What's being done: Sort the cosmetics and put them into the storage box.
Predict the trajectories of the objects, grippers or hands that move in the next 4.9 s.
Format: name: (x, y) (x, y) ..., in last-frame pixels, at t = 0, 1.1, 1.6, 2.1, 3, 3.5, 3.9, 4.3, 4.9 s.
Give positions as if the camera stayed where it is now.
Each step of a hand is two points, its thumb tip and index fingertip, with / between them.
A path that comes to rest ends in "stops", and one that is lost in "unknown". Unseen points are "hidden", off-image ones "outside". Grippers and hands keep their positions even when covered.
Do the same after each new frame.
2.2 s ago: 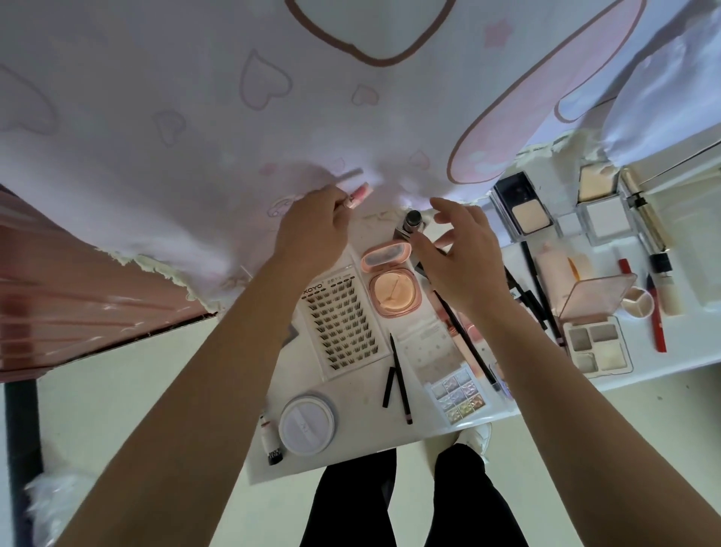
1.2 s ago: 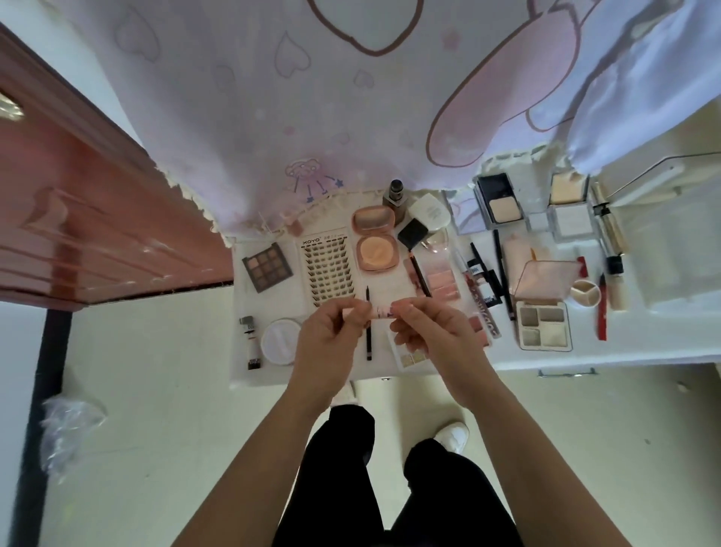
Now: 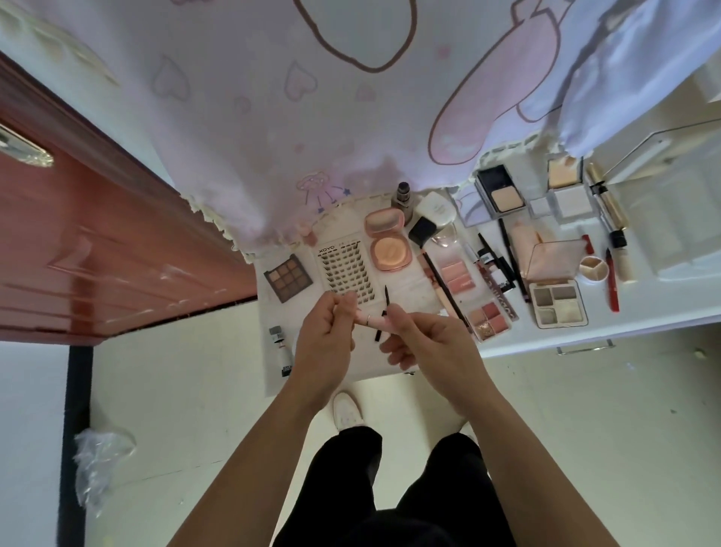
pink lip gloss tube: (373, 321) (385, 324) (396, 328) (386, 330) (399, 328) (416, 326) (440, 304) (447, 303) (437, 293)
left hand: (350, 292)/(354, 321) (349, 288)/(359, 315) (364, 290)/(377, 319) (360, 279)/(365, 321) (369, 266)/(390, 310) (388, 254)/(400, 317) (420, 260)/(428, 268) (425, 269)/(437, 263) (362, 238)/(376, 250)
right hand: (389, 314)/(382, 320) (407, 317)/(393, 322) (400, 341)/(400, 317) (403, 324)/(403, 358) (419, 304)/(422, 385) (447, 297)/(454, 370) (460, 285)/(472, 351) (473, 280)/(475, 360) (500, 275)/(515, 371)

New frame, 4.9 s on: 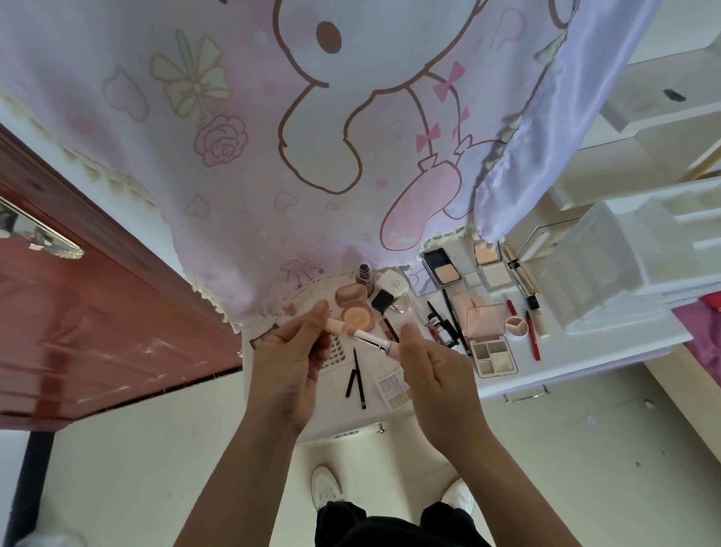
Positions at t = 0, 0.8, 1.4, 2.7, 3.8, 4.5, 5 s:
pink lip gloss tube: (370, 339) (364, 340) (363, 343) (322, 298) (326, 294) hidden hidden
left hand: (323, 307)/(333, 314) (335, 312)/(349, 312) (330, 322)/(332, 319) (320, 292)/(321, 288) (330, 282)/(320, 279) (356, 285)/(355, 281) (345, 286)/(351, 280)
right hand: (402, 326)/(416, 385) (386, 337)/(393, 375) (376, 352)/(366, 339) (354, 378)/(360, 364) (340, 401)/(341, 393) (353, 387)/(354, 378) (384, 301)/(391, 295)

